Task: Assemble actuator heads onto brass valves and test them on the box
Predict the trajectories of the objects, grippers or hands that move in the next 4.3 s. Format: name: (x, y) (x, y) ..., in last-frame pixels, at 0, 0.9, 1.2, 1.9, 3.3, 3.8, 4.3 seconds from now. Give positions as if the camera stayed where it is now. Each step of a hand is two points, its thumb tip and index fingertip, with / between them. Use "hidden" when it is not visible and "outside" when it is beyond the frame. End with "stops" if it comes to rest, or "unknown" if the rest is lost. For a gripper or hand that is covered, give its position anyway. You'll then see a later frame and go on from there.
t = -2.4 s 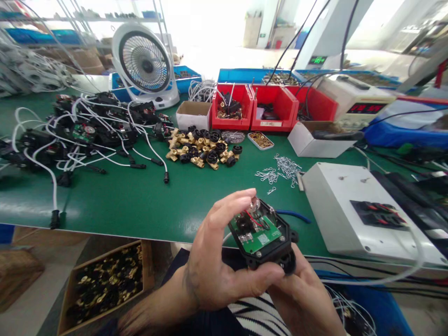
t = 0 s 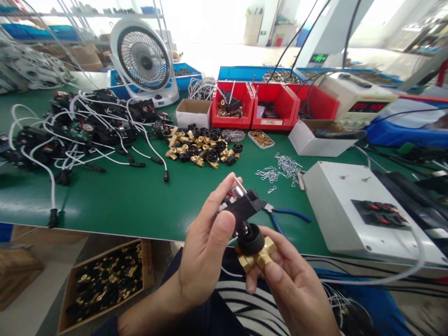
black actuator head with circuit board and cable: (242, 205) (258, 215) (264, 205) (193, 184) (253, 212) (259, 207) (257, 204)
brass three-way valve with black collar: (256, 254) (265, 252) (270, 240) (169, 209) (263, 237) (265, 230) (263, 226)
small metal retaining clip: (272, 189) (272, 189) (272, 189) (272, 189) (254, 214) (266, 208) (267, 205)
left hand: (222, 212)/(230, 179) (252, 227)/(255, 185) (277, 264)/(251, 184) (183, 204)/(184, 173) (261, 241)/(252, 202) (265, 234)/(254, 197) (262, 231)/(252, 195)
right hand: (266, 256)/(252, 230) (255, 262)/(256, 226) (278, 238)/(270, 215) (283, 190)/(278, 186) (267, 213)/(264, 221) (279, 192)/(279, 185) unknown

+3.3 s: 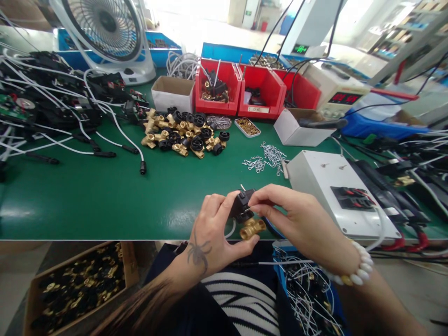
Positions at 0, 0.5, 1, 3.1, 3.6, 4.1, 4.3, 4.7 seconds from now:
black actuator head with circuit board and cable: (242, 203) (248, 197) (246, 194) (247, 196) (247, 197) (244, 197) (247, 196) (242, 193)
brass three-way valve with black collar: (252, 228) (254, 221) stops
small metal retaining clip: (247, 208) (257, 199) (257, 197) (254, 200) stops
dark gray mallet: (318, 123) (318, 123) hidden (440, 152) (348, 181) (295, 198) (367, 182) (268, 211)
left hand: (250, 232)/(240, 193) (253, 224)/(243, 187) (250, 222)/(240, 185) (252, 225)/(244, 188) (254, 226)/(246, 188) stops
right hand: (257, 204)/(255, 213) (269, 181)/(269, 175) unknown

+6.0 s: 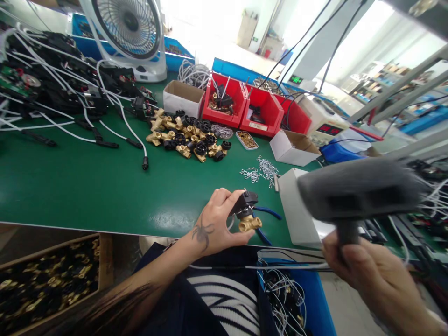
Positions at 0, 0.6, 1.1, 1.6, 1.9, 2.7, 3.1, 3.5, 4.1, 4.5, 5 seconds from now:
black actuator head with circuit board and cable: (246, 203) (246, 204) (246, 203) (240, 205) (246, 204) (247, 203) (247, 204) (247, 201) (257, 207) (272, 210) (275, 210)
brass three-way valve with black collar: (249, 223) (249, 224) (250, 223) (249, 225) (250, 225) (250, 224) (251, 224) (250, 222) (260, 239) (275, 249) (278, 249)
small metal retaining clip: (251, 208) (251, 209) (250, 208) (250, 209) (250, 210) (250, 210) (252, 213) (253, 216) (256, 221) (274, 230) (278, 228)
dark gray mallet: (355, 201) (312, 204) (312, 205) (278, 208) (297, 202) (355, 188) (295, 160) (306, 127) (305, 145) stops
left hand: (250, 229)/(248, 195) (250, 229)/(248, 195) (251, 229)/(249, 194) (250, 229)/(248, 195) (251, 230)/(249, 196) (251, 230)/(248, 195) (251, 230)/(248, 193) (249, 229)/(245, 192) (266, 242)/(257, 215) (267, 234)/(268, 228) (269, 228)/(270, 229)
right hand: (322, 237)/(323, 265) (318, 238)/(322, 262) (313, 239)/(314, 260) (299, 237)/(311, 259) (311, 235)/(318, 258) (331, 227)/(334, 259) (304, 195)/(313, 217) (304, 146)/(310, 153) (269, 224)/(256, 192) (279, 226)/(281, 193) (285, 222)/(286, 194)

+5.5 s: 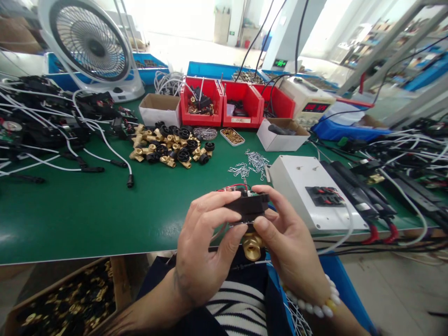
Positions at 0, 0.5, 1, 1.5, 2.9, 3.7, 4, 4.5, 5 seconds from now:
black actuator head with circuit board and cable: (246, 205) (234, 206) (239, 215) (249, 224) (242, 216) (236, 209) (236, 209) (236, 205) (237, 213)
brass three-way valve with black collar: (252, 245) (243, 242) (248, 258) hidden (251, 258) (249, 245) (247, 244) (234, 245) (231, 254)
small metal retaining clip: (246, 223) (234, 225) (239, 236) hidden (239, 236) (237, 225) (236, 225) hidden hidden
left hand: (240, 229)/(240, 216) (215, 194)/(239, 199) (216, 200)/(244, 202) (260, 250)/(236, 205) (219, 205)/(245, 206) (225, 202)/(240, 199) (224, 203)/(239, 200) (212, 203)/(239, 205) (212, 203)/(244, 215)
right hand: (251, 216)/(253, 190) (299, 159)/(297, 153) (295, 161)/(295, 164) (299, 158)/(296, 163) (298, 160)/(296, 163) (298, 160)/(296, 163) (298, 160)/(297, 164) (295, 154)/(298, 165) (303, 151)/(298, 164)

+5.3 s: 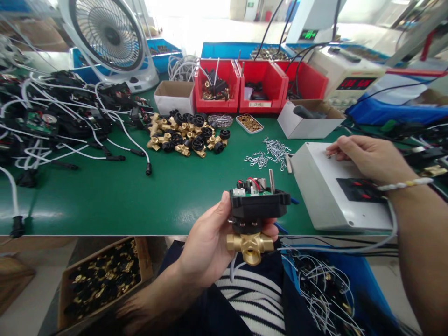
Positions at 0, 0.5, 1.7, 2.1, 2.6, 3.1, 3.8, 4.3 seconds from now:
black actuator head with circuit board and cable: (258, 204) (258, 203) (252, 195) (252, 195) (247, 195) (223, 204) (229, 212) (229, 212)
brass three-way valve with black collar: (251, 246) (250, 245) (249, 237) (248, 237) (247, 236) (220, 251) (224, 260) (224, 259)
left hand: (232, 192)/(266, 206) (233, 191)/(266, 206) (225, 193)/(259, 198) (224, 193)/(258, 197) (223, 193)/(258, 198) (231, 207)/(248, 202) (224, 202)/(248, 213) (229, 202)/(250, 211)
right hand: (336, 138)/(330, 152) (330, 140)/(330, 153) (332, 146)/(329, 152) (331, 148)/(329, 152) (332, 149)/(330, 152) (313, 152)/(326, 155) (326, 137)/(331, 152) (321, 140)/(332, 151)

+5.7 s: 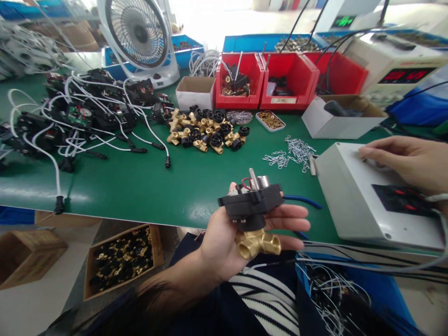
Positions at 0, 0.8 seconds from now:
black actuator head with circuit board and cable: (252, 202) (272, 196)
brass three-way valve with black collar: (257, 244) (271, 236)
left hand: (250, 187)/(291, 198) (246, 184)/(281, 189)

